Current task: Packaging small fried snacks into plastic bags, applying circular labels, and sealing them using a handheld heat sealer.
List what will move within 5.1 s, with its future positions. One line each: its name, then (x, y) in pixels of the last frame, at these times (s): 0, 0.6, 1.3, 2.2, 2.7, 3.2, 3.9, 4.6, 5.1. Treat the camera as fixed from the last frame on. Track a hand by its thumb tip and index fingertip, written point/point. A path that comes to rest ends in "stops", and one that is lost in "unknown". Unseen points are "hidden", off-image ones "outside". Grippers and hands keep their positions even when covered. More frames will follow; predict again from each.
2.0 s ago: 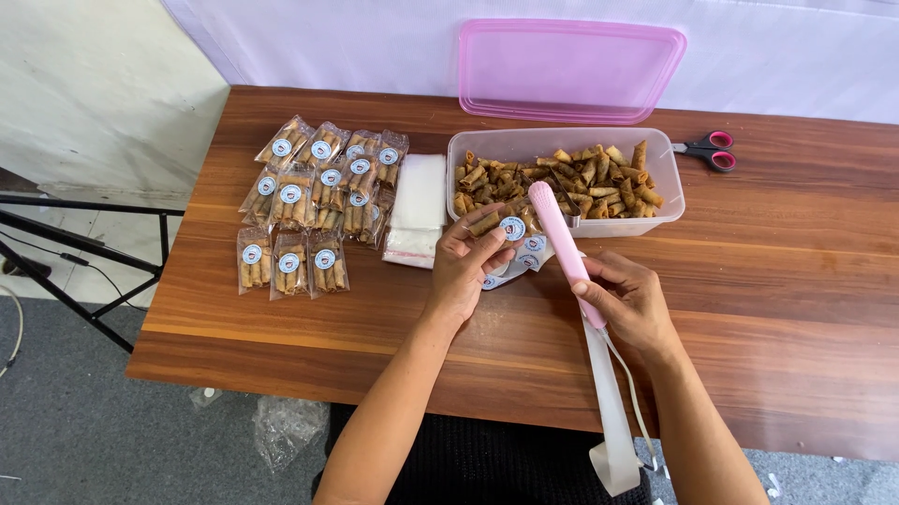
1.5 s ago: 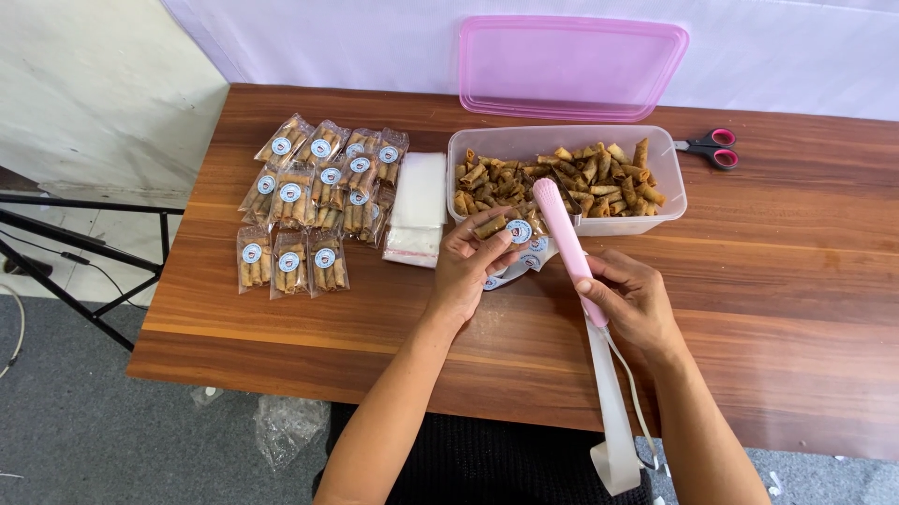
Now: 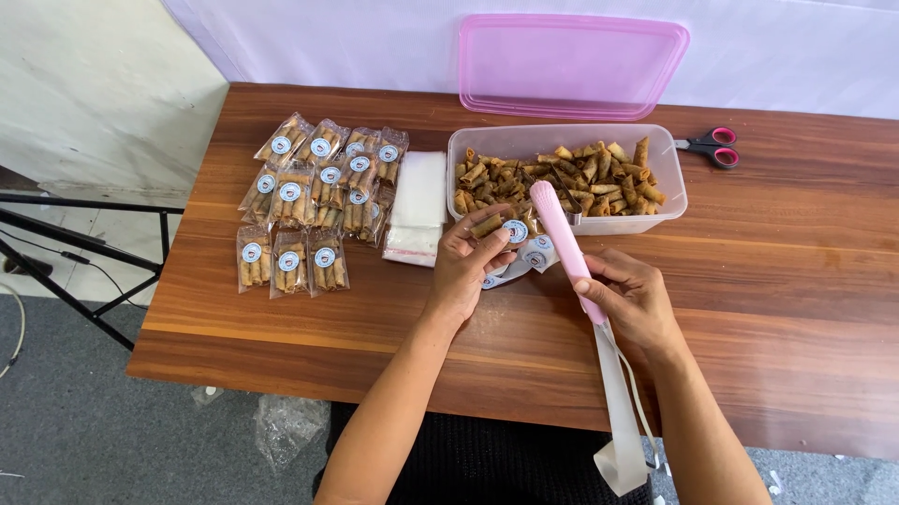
pink handheld heat sealer: (566, 250) (572, 248) (568, 249) (733, 227) (711, 251) (709, 260) stops
small labeled bag of fried snacks: (506, 227) (506, 221) (509, 227) (522, 226) (522, 227) (525, 245) (515, 265) (522, 268) (522, 269)
long white strip of round labels: (607, 351) (604, 353) (611, 353) (687, 311) stops
left hand: (505, 233)/(501, 205) (502, 230)/(500, 206) (508, 233)/(504, 207) (508, 239)/(504, 217) (511, 243)/(504, 220) (527, 256)/(520, 223) (511, 235)/(512, 221) (515, 234)/(521, 225) (522, 240)/(523, 226)
right hand: (575, 283)/(569, 266) (583, 272)/(574, 288) (579, 280)/(570, 265) (726, 259)/(736, 254) (692, 266)/(720, 294) (564, 263)/(576, 228) (524, 245)/(522, 236) (532, 240)/(530, 236) (533, 239)/(534, 242)

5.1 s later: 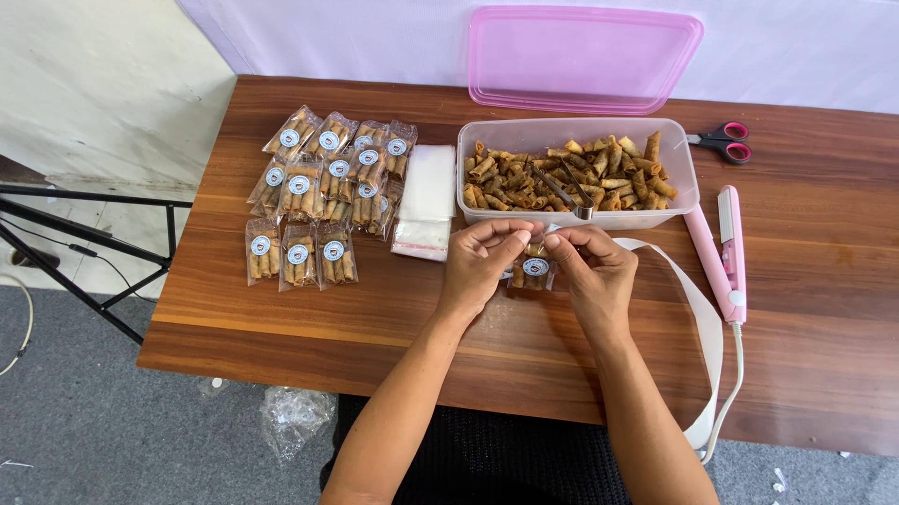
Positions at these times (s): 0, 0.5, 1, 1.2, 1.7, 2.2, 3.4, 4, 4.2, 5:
pink handheld heat sealer: (723, 255) (723, 255) (723, 255) (723, 255) (723, 255) (723, 255) (759, 246) (596, 286) (581, 280) (572, 272)
small labeled bag of fried snacks: (534, 264) (531, 262) (525, 246) (524, 243) (519, 239) stops
left hand: (534, 235)/(535, 220) (536, 233)/(539, 222) (547, 251)/(540, 225) (543, 248)/(535, 216) (535, 246)/(526, 217) (540, 247)/(527, 218) (532, 245)/(525, 223) (536, 244)/(523, 218) stops
right hand: (546, 233)/(546, 237) (544, 235)/(551, 236) (558, 233)/(559, 237) (561, 231)/(562, 237) (552, 233)/(559, 232) (547, 237)/(554, 236) (743, 261)/(751, 274) (602, 319)/(600, 290) (584, 315)/(586, 287) (574, 301)/(572, 280)

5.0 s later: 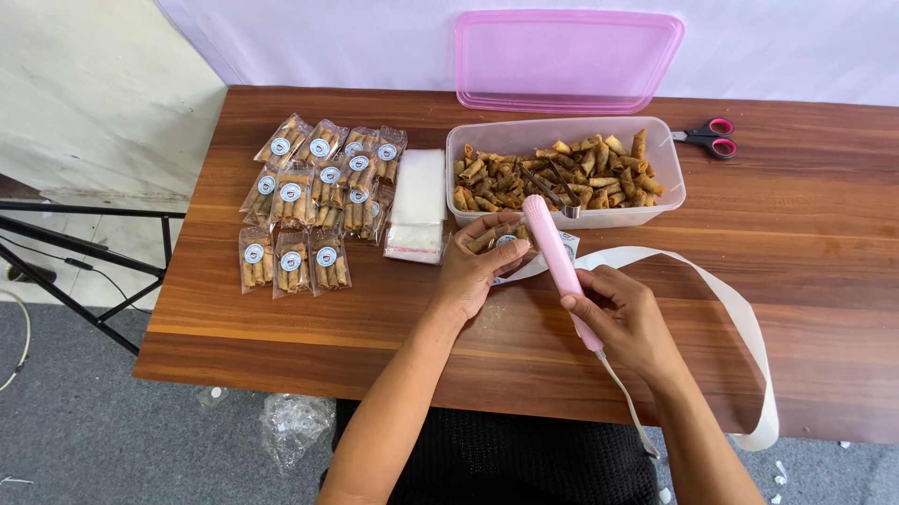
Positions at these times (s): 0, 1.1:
small labeled bag of fried snacks: (503, 241) (515, 227)
left hand: (529, 246)/(516, 217) (508, 229)/(503, 208)

